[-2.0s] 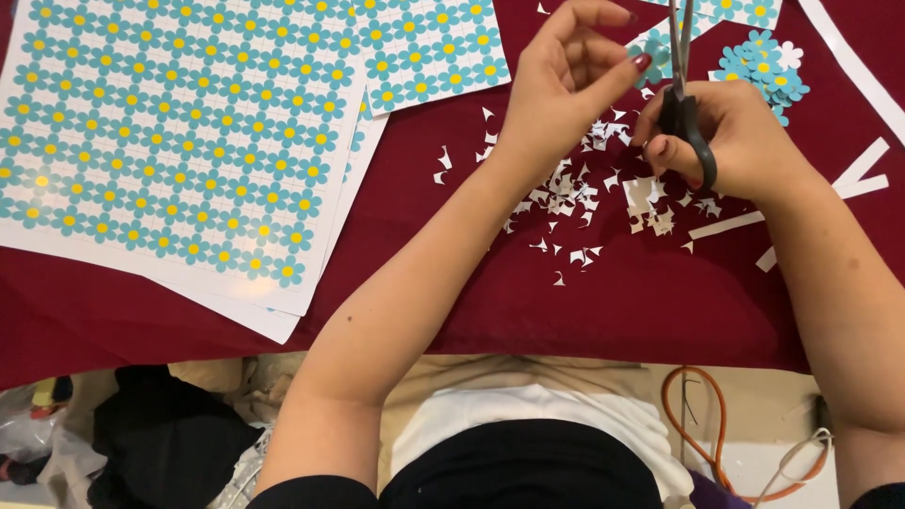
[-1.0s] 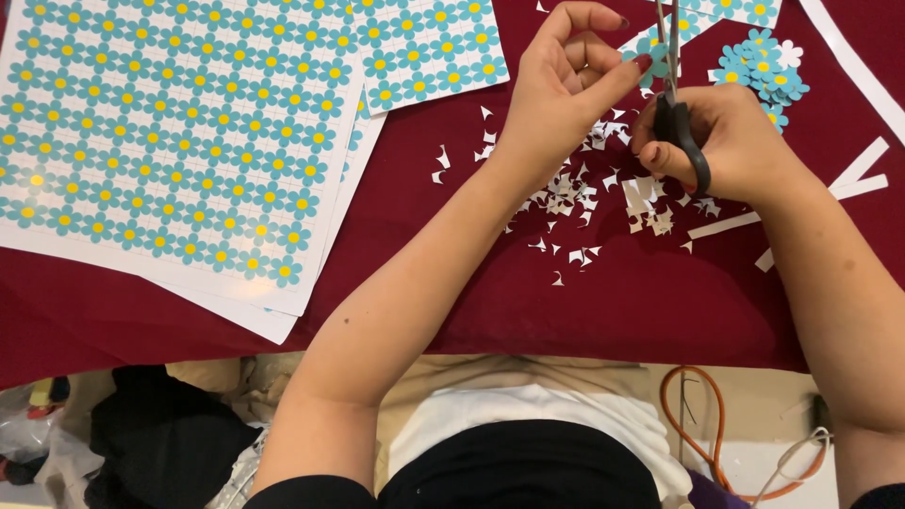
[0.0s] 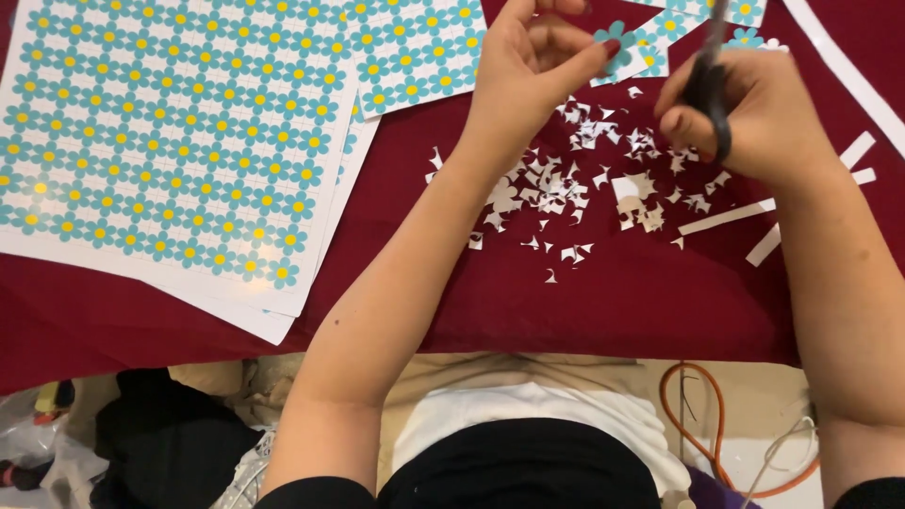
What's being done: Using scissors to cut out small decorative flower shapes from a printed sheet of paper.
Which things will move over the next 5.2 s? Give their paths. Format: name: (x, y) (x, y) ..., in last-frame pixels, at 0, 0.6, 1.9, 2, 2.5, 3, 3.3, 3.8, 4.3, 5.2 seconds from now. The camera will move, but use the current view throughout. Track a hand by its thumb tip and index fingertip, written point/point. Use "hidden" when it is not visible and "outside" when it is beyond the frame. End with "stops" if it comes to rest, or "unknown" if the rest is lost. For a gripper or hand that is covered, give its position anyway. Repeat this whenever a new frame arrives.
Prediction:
black-handled scissors: (708, 64) outside outside (828, 0) outside (660, 78) (654, 90) (658, 90) stops
small paper square with a blue flower: hidden (569, 76) (625, 67) (624, 66) (619, 29) (610, 6) (624, 21) (639, 36) stops
left hand: (613, 52)/(583, 12) (727, 26)/(670, 9) (616, 84)/(614, 54) (620, 86)/(622, 46) (611, 24)/(625, 29) (604, 19)/outside (615, 32)/(594, 36) (630, 49)/(607, 54) (628, 51)/(607, 56) (634, 53)/(607, 61)
right hand: (652, 115)/(664, 119) outside outside outside (778, 17)/outside (660, 130)/(641, 128) (643, 146)/(636, 136) (650, 147)/(633, 134) (651, 149)/(636, 134) (657, 152)/(638, 136)

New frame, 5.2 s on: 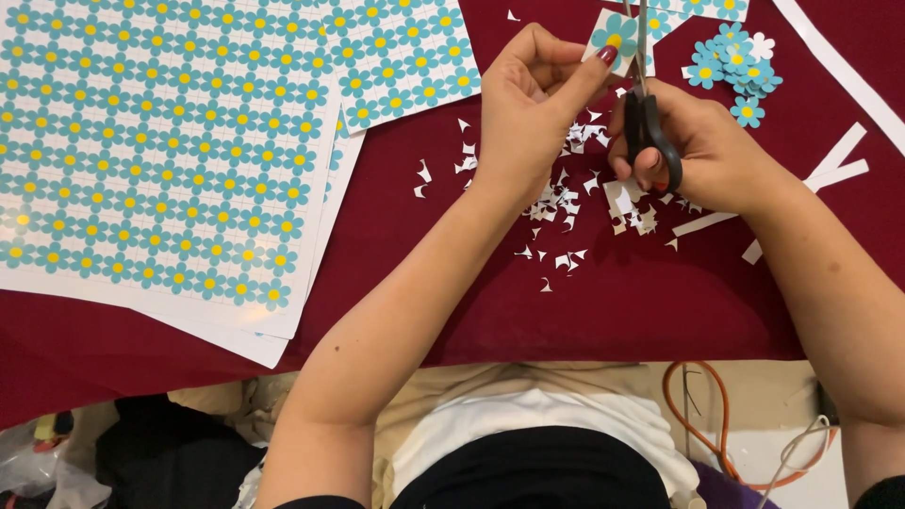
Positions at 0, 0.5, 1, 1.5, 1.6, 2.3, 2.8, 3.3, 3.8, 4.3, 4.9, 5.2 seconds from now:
black-handled scissors: (641, 93) (640, 94) (638, 96) (639, 99) (639, 100) (636, 101) (636, 99) (636, 101) (636, 105) (635, 108) (635, 118) (637, 116)
small paper square with a blue flower: (614, 41) (615, 40) (613, 40) (612, 40) (613, 40) (610, 41) (611, 40) (611, 41) (611, 43) (610, 44) (587, 19) (579, 11)
left hand: (609, 58)/(582, 67) (606, 56)/(583, 64) (600, 56)/(583, 59) (598, 48)/(590, 49) (599, 47)/(589, 46) (594, 54)/(555, 15) (594, 51)/(535, 9) (594, 48)/(530, 6) (590, 45)/(526, 4) (587, 44)/(523, 4) (567, 27)/(545, 4) (558, 13)/(547, 6)
right hand: (638, 158)/(620, 140) (632, 157)/(622, 143) (624, 151)/(623, 144) (629, 158)/(624, 145) (627, 158)/(625, 146) (628, 163)/(624, 148) (628, 162)/(622, 148) (629, 163)/(623, 149) (638, 171)/(627, 154) (633, 174)/(627, 157) (636, 184)/(622, 159) (638, 184)/(625, 160)

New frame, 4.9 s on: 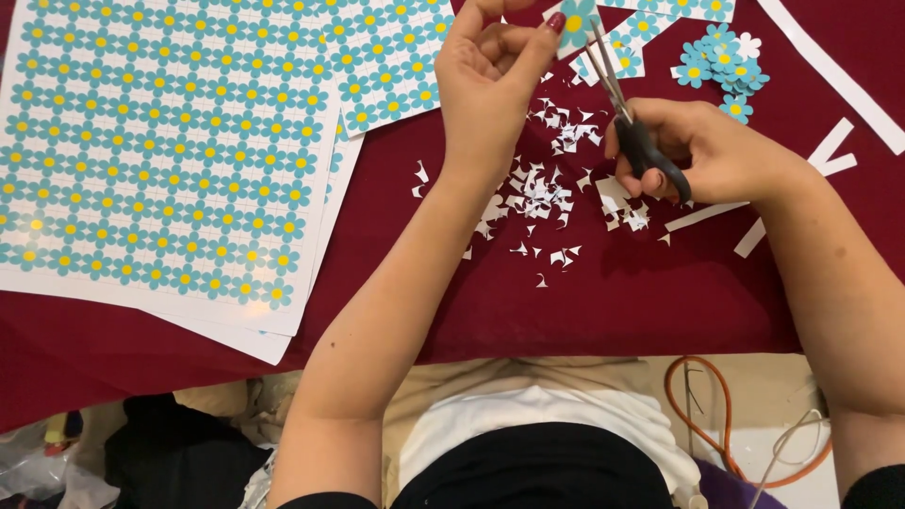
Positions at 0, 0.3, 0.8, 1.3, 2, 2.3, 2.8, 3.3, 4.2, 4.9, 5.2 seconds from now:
black-handled scissors: (625, 117) (627, 115) (632, 107) (639, 112) (628, 102) (626, 110) (622, 114) (620, 118) (620, 117) (622, 123) (677, 58)
small paper square with a blue flower: (574, 23) (565, 15) (598, 43) (599, 44) (583, 44) (583, 50) (586, 55) (585, 57) (585, 57) (540, 31) (527, 27)
left hand: (555, 30)/(534, 9) (546, 17)/(535, 10) (578, 49)/(564, 25) (576, 52)/outside (557, 56)/outside (553, 64)/outside (563, 58)/(596, 28) (558, 56)/(599, 32) (560, 59)/(596, 46) (526, 44)/(524, 29) (517, 20)/outside
right hand: (628, 181)/(614, 157) (629, 181)/(617, 158) (634, 176)/(621, 154) (672, 174)/(624, 162) (663, 170)/(621, 156) (640, 181)/(622, 160) (627, 184)/(624, 164) (628, 187)/(621, 169) (629, 184)/(625, 169) (649, 192)/(616, 170) (632, 124)/(640, 90)

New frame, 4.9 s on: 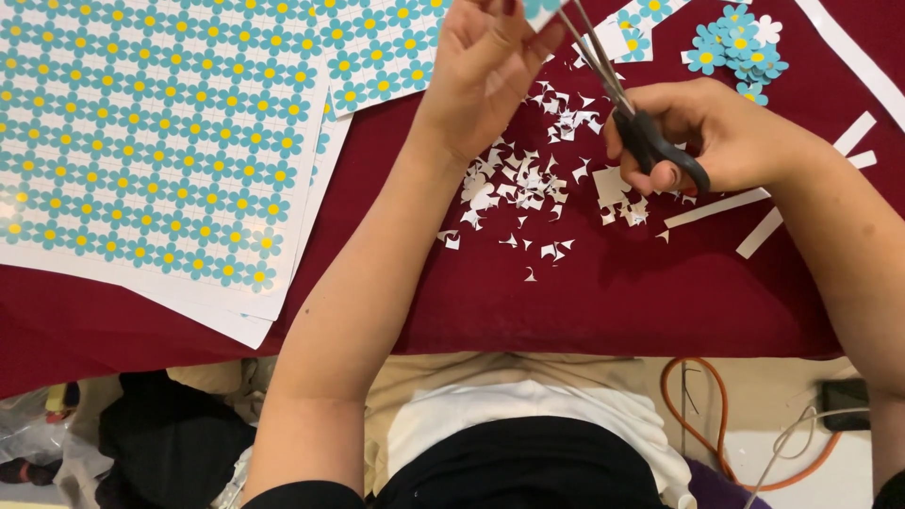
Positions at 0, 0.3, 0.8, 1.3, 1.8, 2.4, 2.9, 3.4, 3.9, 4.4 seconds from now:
black-handled scissors: (626, 110) (689, 41) (746, 32) (739, 39) (717, 37) (647, 77) (646, 82) (644, 90) stops
small paper square with a blue flower: (540, 7) (528, 3) (617, 50) (626, 72) (617, 49) (615, 33) (616, 49) (614, 57) (620, 64) (625, 67)
left hand: (525, 21)/(523, 4) outside (608, 56)/(599, 15) (622, 74)/(614, 36) (606, 56)/(603, 16) (596, 47)/outside (605, 59)/(597, 38) (613, 62)/(597, 50) (620, 71)/(602, 51) (626, 77)/(600, 70)
right hand: (650, 185)/(619, 160) (637, 112)/(648, 75) (640, 84)/(697, 42) (654, 80)/(696, 55) (630, 90)/(670, 59) (622, 145)/(621, 111) (624, 150)/(616, 112) (621, 156)/(622, 122) (620, 158)/(620, 132) (610, 154)/(614, 136)

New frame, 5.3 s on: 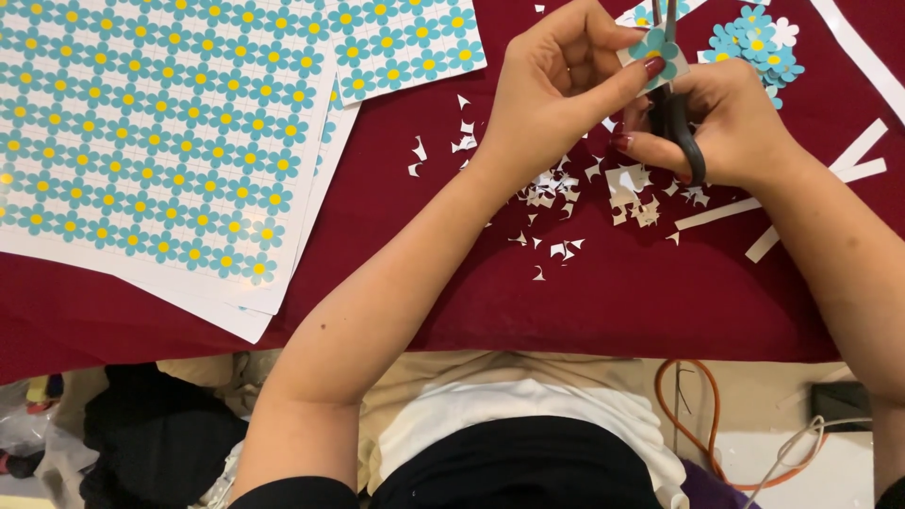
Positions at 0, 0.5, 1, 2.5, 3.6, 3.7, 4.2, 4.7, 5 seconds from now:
black-handled scissors: (667, 91) (669, 88) (671, 86) (678, 89) (761, 27) (761, 24) (669, 72) stops
small paper square with a blue flower: (652, 58) (648, 56) (642, 58) (634, 49) (660, 71) (658, 68) (626, 10) (632, 18) (633, 19)
left hand: (652, 70)/(628, 59) (645, 68)/(631, 42) (639, 65)/(618, 20) (619, 59)/outside (662, 93)/(644, 47) (651, 91)/(644, 43) (609, 33)/outside (619, 40)/(603, 7) (616, 44)/(604, 8)
right hand: (633, 139)/(644, 137) (631, 143)/(633, 119) (633, 143)/(667, 148) (645, 149)/(680, 152) (679, 66)/(683, 66) (680, 62)/(685, 64) (632, 133)/(649, 109) (637, 147)/(645, 127) (634, 148)/(646, 126)

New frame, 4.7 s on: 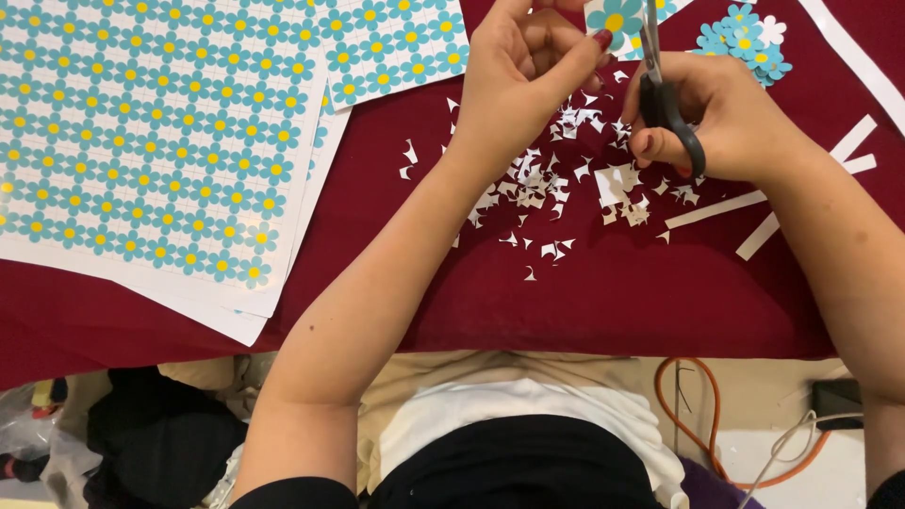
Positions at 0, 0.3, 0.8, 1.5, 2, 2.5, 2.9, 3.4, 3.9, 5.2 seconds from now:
left hand: (603, 43)/(587, 11) (601, 47)/(587, 12) (614, 52)/(589, 30) (611, 51)/(587, 14) (605, 45)/outside (603, 40)/outside (600, 38)/(573, 8) (603, 34)/(583, 55) (604, 34)/(594, 63) (590, 19)/(582, 46)
right hand: (626, 148)/(635, 128) (623, 150)/(636, 127) (628, 147)/(635, 127) (633, 148)/(646, 133) (631, 150)/(655, 135) (636, 155)/(659, 138) (637, 158)/(662, 144) (638, 161)/(666, 147) (641, 162)/(667, 149) (646, 164)/(655, 146)

